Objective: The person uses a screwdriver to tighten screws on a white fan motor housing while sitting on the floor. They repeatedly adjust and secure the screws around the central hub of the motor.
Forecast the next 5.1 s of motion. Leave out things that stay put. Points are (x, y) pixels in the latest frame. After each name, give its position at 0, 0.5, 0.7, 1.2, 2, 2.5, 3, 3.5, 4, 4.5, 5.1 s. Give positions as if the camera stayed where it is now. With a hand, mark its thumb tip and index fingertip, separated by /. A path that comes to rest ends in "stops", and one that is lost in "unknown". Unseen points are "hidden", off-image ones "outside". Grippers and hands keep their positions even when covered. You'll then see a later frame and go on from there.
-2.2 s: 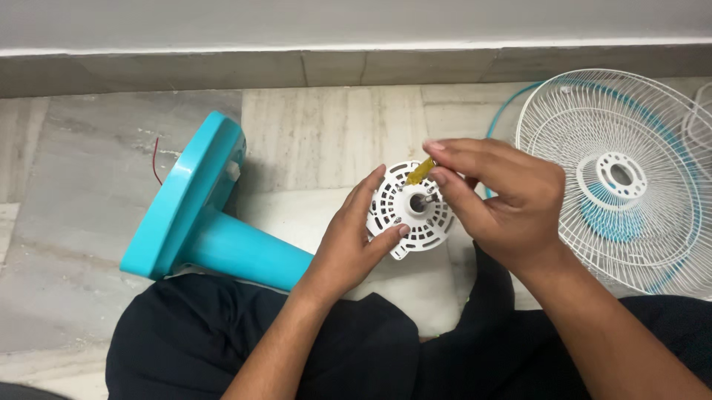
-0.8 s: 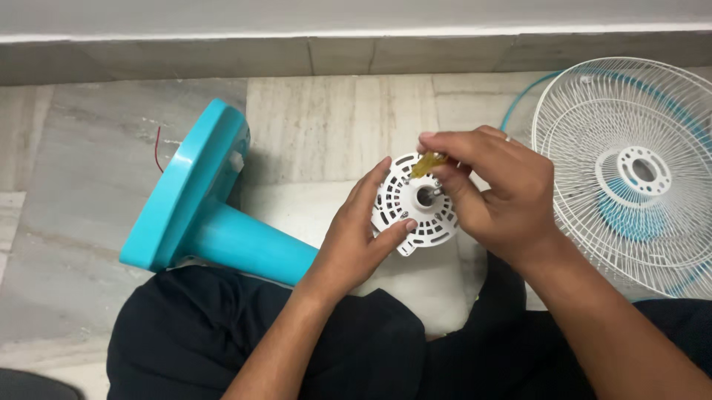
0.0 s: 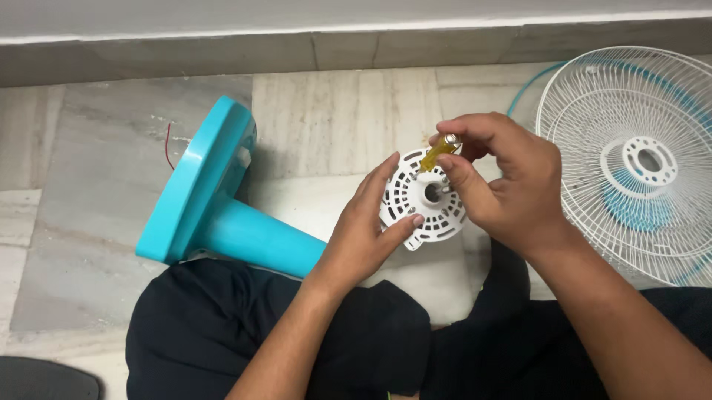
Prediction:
yellow-handled screwdriver: (437, 153) (435, 152) (438, 155) (442, 155) (456, 155) (453, 158) (447, 161) (439, 150) (445, 155) stops
right hand: (439, 154)/(442, 124) (439, 156)/(435, 135) (427, 162)/(440, 140) (438, 159)/(419, 120) (450, 165)/(444, 139) (428, 165)/(447, 145) (430, 175)/(425, 163) (414, 168)/(433, 138) (448, 154)/(428, 138) (434, 154)/(436, 138) (440, 166)/(419, 134)

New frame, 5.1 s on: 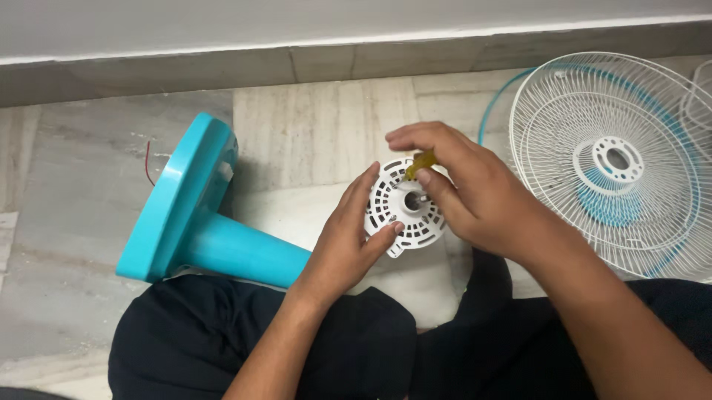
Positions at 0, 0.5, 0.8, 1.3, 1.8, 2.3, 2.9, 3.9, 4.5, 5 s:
right hand: (416, 175)/(393, 145) (409, 172)/(410, 155) (399, 175)/(406, 156) (419, 173)/(408, 157) (409, 170)/(407, 157) (400, 173)/(407, 160) (409, 158)/(411, 134) (408, 177)/(406, 158) (401, 169)/(413, 155) (397, 164)/(414, 151)

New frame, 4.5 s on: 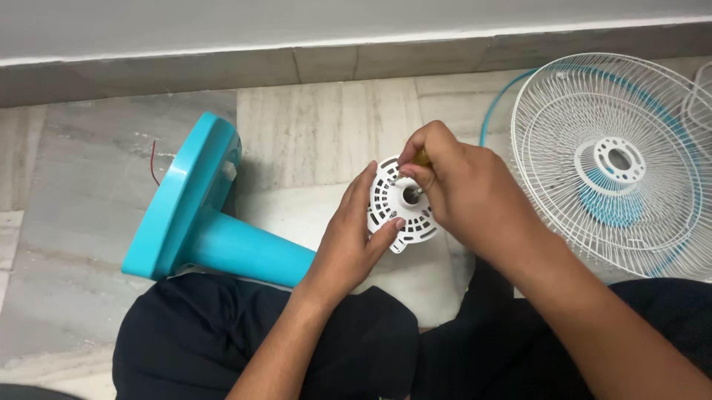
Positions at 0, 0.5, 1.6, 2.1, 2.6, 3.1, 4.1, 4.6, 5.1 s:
right hand: (403, 168)/(415, 153) (399, 163)/(416, 150) (408, 164)/(413, 149) (426, 166)/(408, 132) (416, 171)/(414, 152) (401, 180)/(398, 146) (403, 161)/(410, 154) (407, 160)/(414, 152) (407, 167)/(405, 160)

